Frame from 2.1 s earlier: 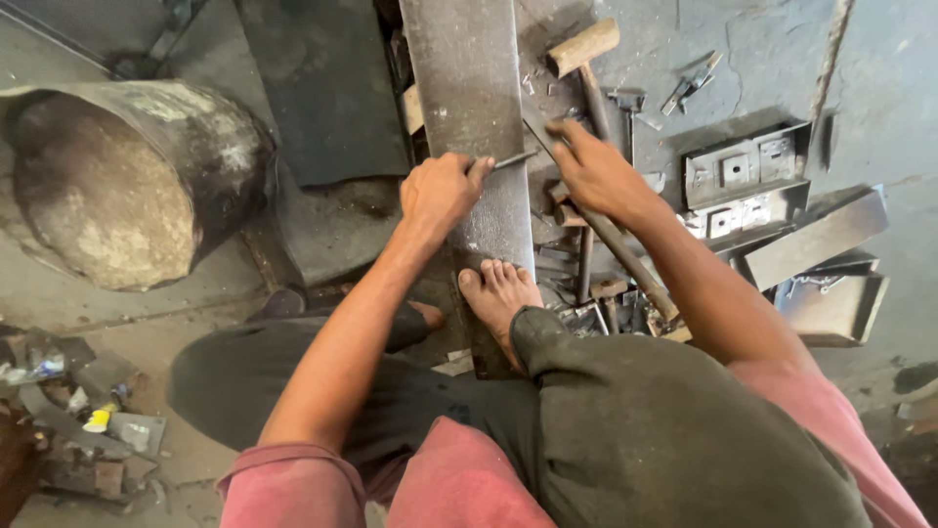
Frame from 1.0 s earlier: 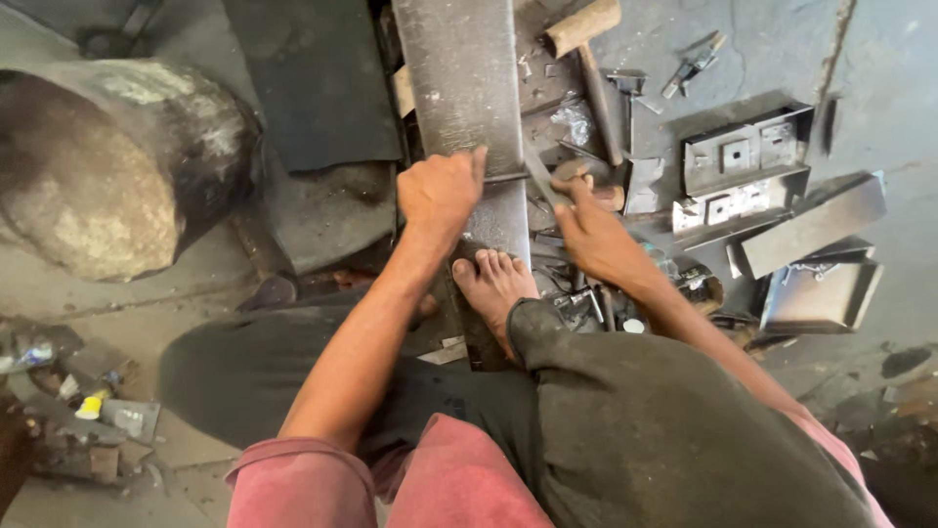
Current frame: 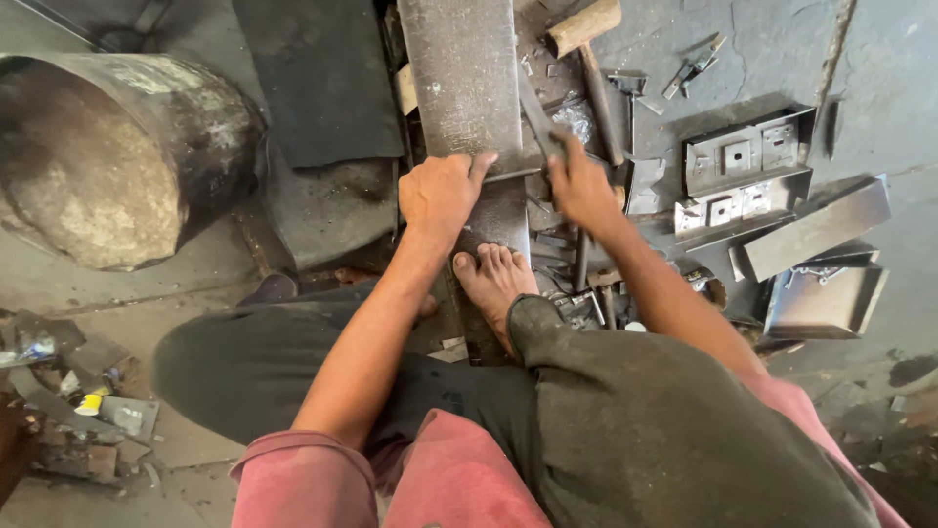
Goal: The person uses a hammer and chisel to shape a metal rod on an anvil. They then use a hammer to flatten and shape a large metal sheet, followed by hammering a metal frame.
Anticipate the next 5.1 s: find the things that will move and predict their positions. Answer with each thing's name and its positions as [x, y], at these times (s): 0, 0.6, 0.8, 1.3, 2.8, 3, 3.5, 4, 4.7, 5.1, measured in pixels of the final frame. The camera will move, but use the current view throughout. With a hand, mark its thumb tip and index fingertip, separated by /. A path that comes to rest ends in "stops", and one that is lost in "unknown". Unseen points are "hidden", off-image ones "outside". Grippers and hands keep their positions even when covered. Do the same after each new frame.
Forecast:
thin metal chisel rod: [506, 175] [461, 109] [463, 73] [447, 103] [436, 103] [433, 104] [441, 103] [429, 105] [426, 108] [421, 112]
metal-headed hammer: hidden [586, 192] [598, 191] [545, 103] [532, 97] [528, 83] [543, 73] [510, 110] [514, 123] [499, 118]
left hand: [492, 155]/[461, 177] [479, 111]/[478, 101] [450, 110]/[438, 87] [427, 117]/[421, 119] [416, 101]/[410, 125] [411, 98]/[405, 123] [416, 91]/[406, 118] [406, 82]/[398, 101] [414, 76]/[386, 108] [400, 73]/[380, 99]
right hand: [550, 159]/[559, 132] [577, 205]/[602, 194] [584, 207]/[597, 204] [559, 153]/[578, 143] [541, 133]/[554, 118] [546, 134]/[566, 123] [550, 119]/[570, 108] [536, 140]/[550, 123] [534, 147]/[553, 131] [521, 148]/[545, 131]

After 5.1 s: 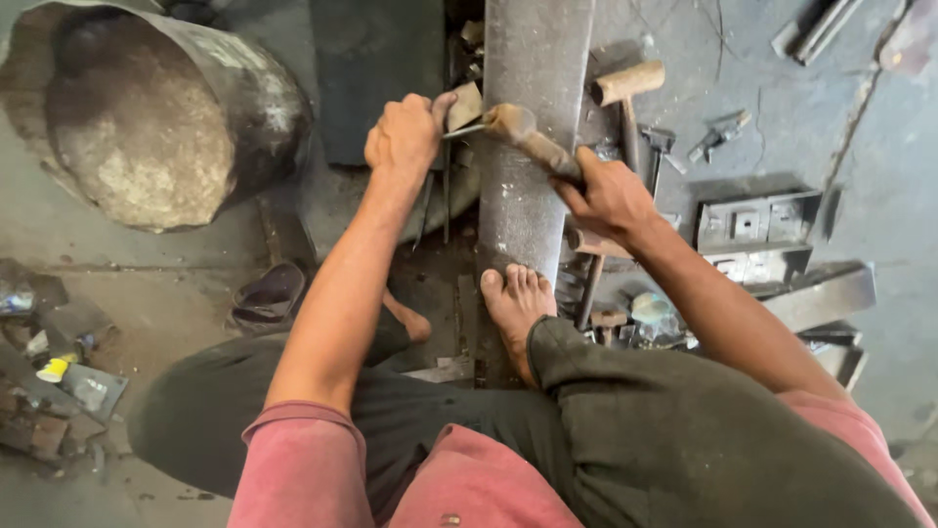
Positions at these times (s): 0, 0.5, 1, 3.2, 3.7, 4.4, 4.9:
metal-headed hammer: [542, 150] [564, 134] [600, 189] hidden hidden hidden hidden
dented metal drum: [158, 117] [158, 117] [158, 117] [165, 125] [166, 126] [143, 42] [27, 57]
large sheet metal panel: hidden hidden hidden hidden hidden outside [339, 28]
left hand: [451, 92]/[425, 113] [456, 84]/[419, 118] [432, 100]/[417, 139] [344, 116]/[294, 80] [337, 114]/[288, 69] [211, 139]/[218, 144] [349, 194]/[390, 158]
right hand: [557, 181]/[581, 169] [571, 184]/[588, 174] [584, 206]/[597, 203] unknown

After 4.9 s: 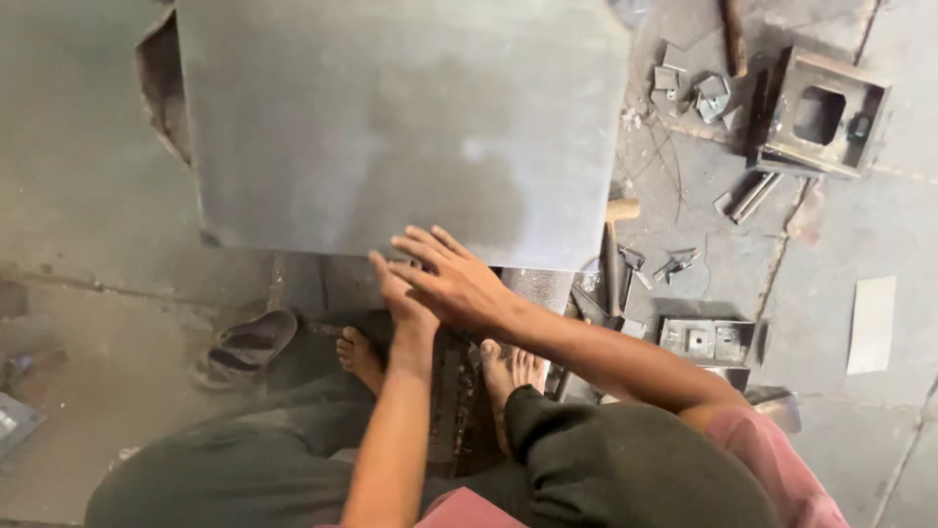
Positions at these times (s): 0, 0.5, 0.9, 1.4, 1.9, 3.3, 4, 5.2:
wooden mallet: [589, 308] [589, 308] [589, 308] [589, 308] [589, 308] [588, 338] [652, 218] [713, 195]
large sheet metal panel: [403, 125] [369, 128] [370, 131] [356, 137] [373, 108] [434, 111] [383, 109] hidden
short flat metal bar: hidden hidden hidden hidden [593, 288] [569, 270] stops
left hand: [369, 256]/[407, 233] [330, 205]/[343, 225] [310, 200]/[301, 244] [296, 237]/[300, 240] [412, 250]/[454, 205] [535, 89]/[528, 36] [513, 87]/[498, 48] unknown
right hand: [425, 288]/[404, 258] [650, 269]/[653, 262] [561, 313]/[566, 310] [520, 359]/[517, 344] [567, 312]/[579, 299] [523, 309]/[536, 309] [606, 275]/[602, 273] [639, 270]/[637, 273]

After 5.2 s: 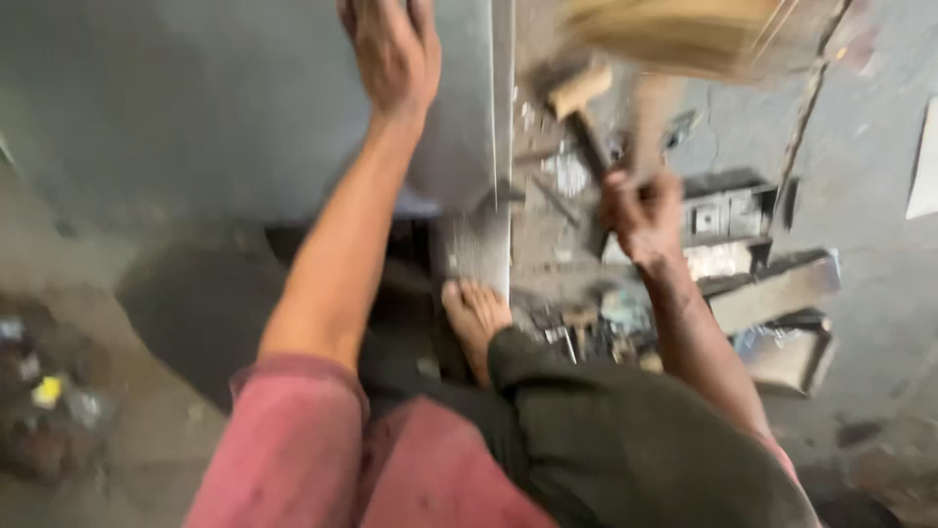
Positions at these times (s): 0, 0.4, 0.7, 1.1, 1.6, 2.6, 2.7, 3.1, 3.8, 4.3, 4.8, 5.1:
long flat metal file: hidden hidden hidden hidden hidden [512, 201] [538, 178] [592, 66] [563, 71] outside outside outside
wooden mallet: [660, 66] [708, 160] [590, 135] [604, 105] [575, 207] [590, 183] stops
large sheet metal panel: hidden hidden hidden [237, 85] [207, 83] hidden hidden hidden [247, 42] [242, 47] [249, 44] [252, 48]
short flat metal bar: [506, 195] [506, 195] [510, 187] [513, 181] [566, 259] [557, 255] stops
right hand: [599, 172]/[598, 176] [603, 231]/[603, 232] [552, 215]/[568, 205] [527, 179]/[550, 172] [581, 240]/[599, 213] [512, 216]/[520, 189] [536, 224]/[545, 201] [580, 162]/[576, 161] [582, 150]/[597, 106] [592, 95]/[604, 50] [596, 106]/[604, 58] [588, 120]/[597, 74]

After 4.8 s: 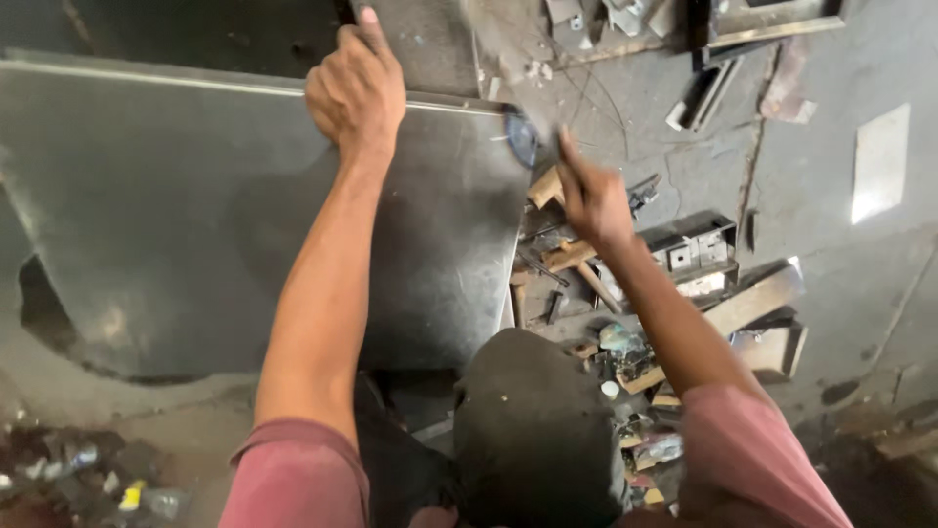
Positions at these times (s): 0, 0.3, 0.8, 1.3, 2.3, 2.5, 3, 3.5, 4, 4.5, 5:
long flat metal file: [513, 76] [498, 76] [538, 148] [607, 155] [541, 125] [538, 112] [480, 96] [624, 163] [541, 111] [514, 102] [487, 98]
left hand: [367, 16]/[362, 56] [364, 13]/[358, 52] [362, 13]/[365, 63] [369, 13]/[372, 66] [367, 17]/[368, 57] [360, 17]/[346, 21] [306, 16]/outside [300, 29]/[254, 6] [293, 30]/[250, 8] [296, 29]/[254, 6] [282, 14]/outside
right hand: [571, 199]/[572, 160] [565, 204]/[568, 168] [571, 204]/[568, 170] [627, 188]/[614, 162] [558, 157]/[546, 138] [560, 134]/[551, 129] [591, 129]/[591, 123] [707, 140]/[693, 138] [631, 129]/[623, 128] [607, 118]/[603, 114] [607, 116]/[604, 114]

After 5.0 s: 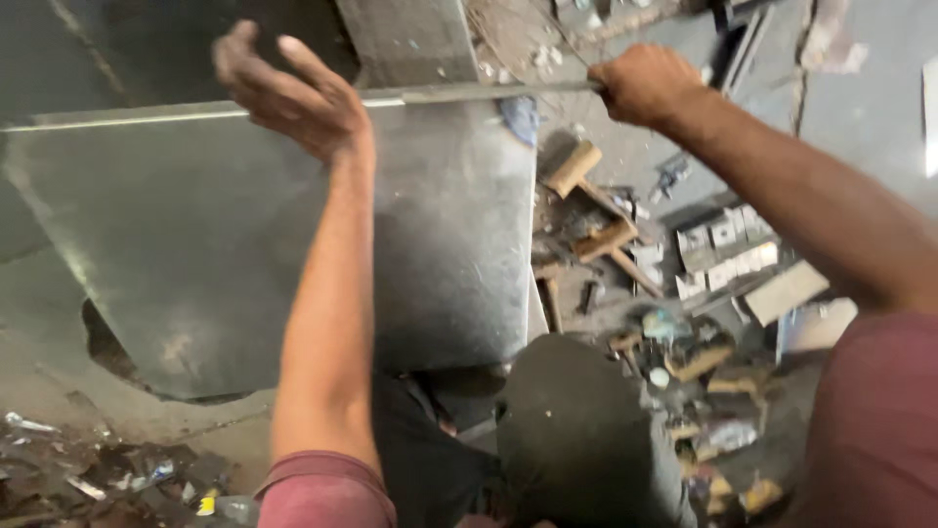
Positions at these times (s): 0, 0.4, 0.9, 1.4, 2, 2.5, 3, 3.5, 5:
long flat metal file: [498, 91] [487, 90] [500, 86] [530, 77] [592, 143] [638, 136] [605, 183] [558, 165] [555, 130]
large sheet metal panel: [293, 242] [295, 242] [294, 243] [300, 238] [306, 222] [299, 171] [339, 196] [294, 180] [310, 182]
left hand: [285, 38]/[243, 22] [291, 38]/[250, 25] [289, 38]/[249, 23] [280, 30]/[240, 15] [333, 109]/[284, 87] [304, 298]/[329, 258] [500, 241]/[474, 216] [500, 191]/[461, 125] [518, 212]/[482, 147]
right hand: [626, 93]/[622, 91] [612, 86]/[601, 82] [618, 91]/[617, 89] [645, 80]/[641, 87] [602, 154]/[618, 137] [649, 196]/[654, 208] [603, 255]/[598, 257] [575, 230]/[588, 199] [580, 175]/[583, 138]

